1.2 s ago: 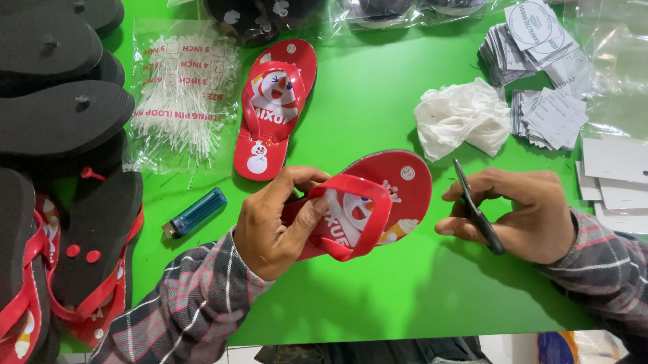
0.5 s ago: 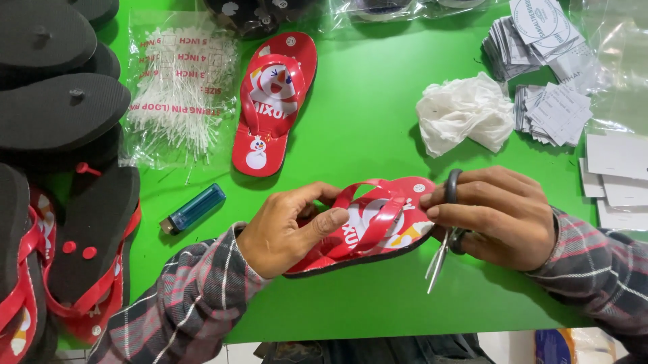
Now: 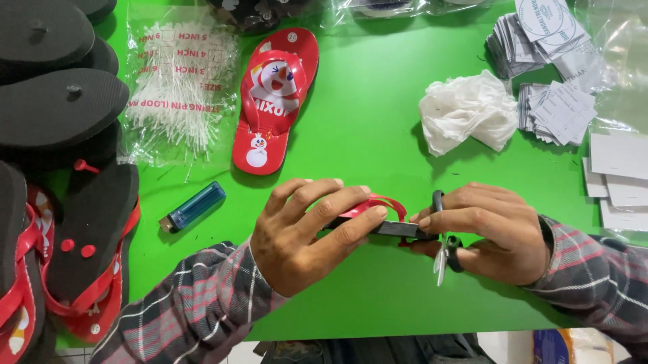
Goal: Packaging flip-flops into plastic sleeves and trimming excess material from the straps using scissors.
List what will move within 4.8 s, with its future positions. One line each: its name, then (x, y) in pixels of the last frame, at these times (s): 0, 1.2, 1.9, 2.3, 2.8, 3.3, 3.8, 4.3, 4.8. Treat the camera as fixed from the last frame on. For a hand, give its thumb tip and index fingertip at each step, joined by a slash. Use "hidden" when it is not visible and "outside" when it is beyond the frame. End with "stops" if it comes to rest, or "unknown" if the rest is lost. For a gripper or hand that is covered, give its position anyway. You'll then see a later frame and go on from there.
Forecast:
red cartoon-print flip-flop: (354, 218) (343, 208) (343, 209) (344, 210) (342, 210) stops
black-handled scissors: (442, 243) (427, 224) (428, 225) (431, 227) (429, 228) (430, 229) (429, 231) stops
left hand: (368, 226)/(382, 211) (353, 210)/(347, 200) (352, 213)/(345, 205) (345, 210)/(345, 207) (339, 206)/(347, 208) (339, 207)/(349, 209) (344, 209)/(350, 211) stops
right hand: (420, 249)/(425, 224) (411, 246)/(419, 205) (415, 245)/(424, 207) (420, 239)/(428, 208) (417, 242)/(428, 208) (428, 241)/(430, 208) (422, 242)/(427, 209) (438, 234)/(430, 210) (451, 228)/(431, 213)

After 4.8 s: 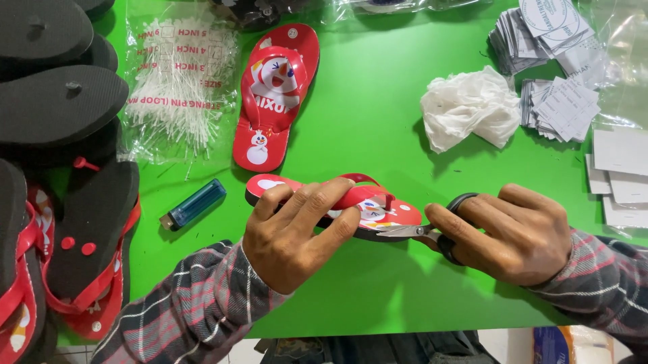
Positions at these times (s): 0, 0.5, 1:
left hand: (343, 207)/(353, 212) (354, 214)/(356, 219) (365, 226)/(363, 225)
right hand: (453, 225)/(433, 210) (446, 229)/(431, 211) (430, 237)/(426, 210)

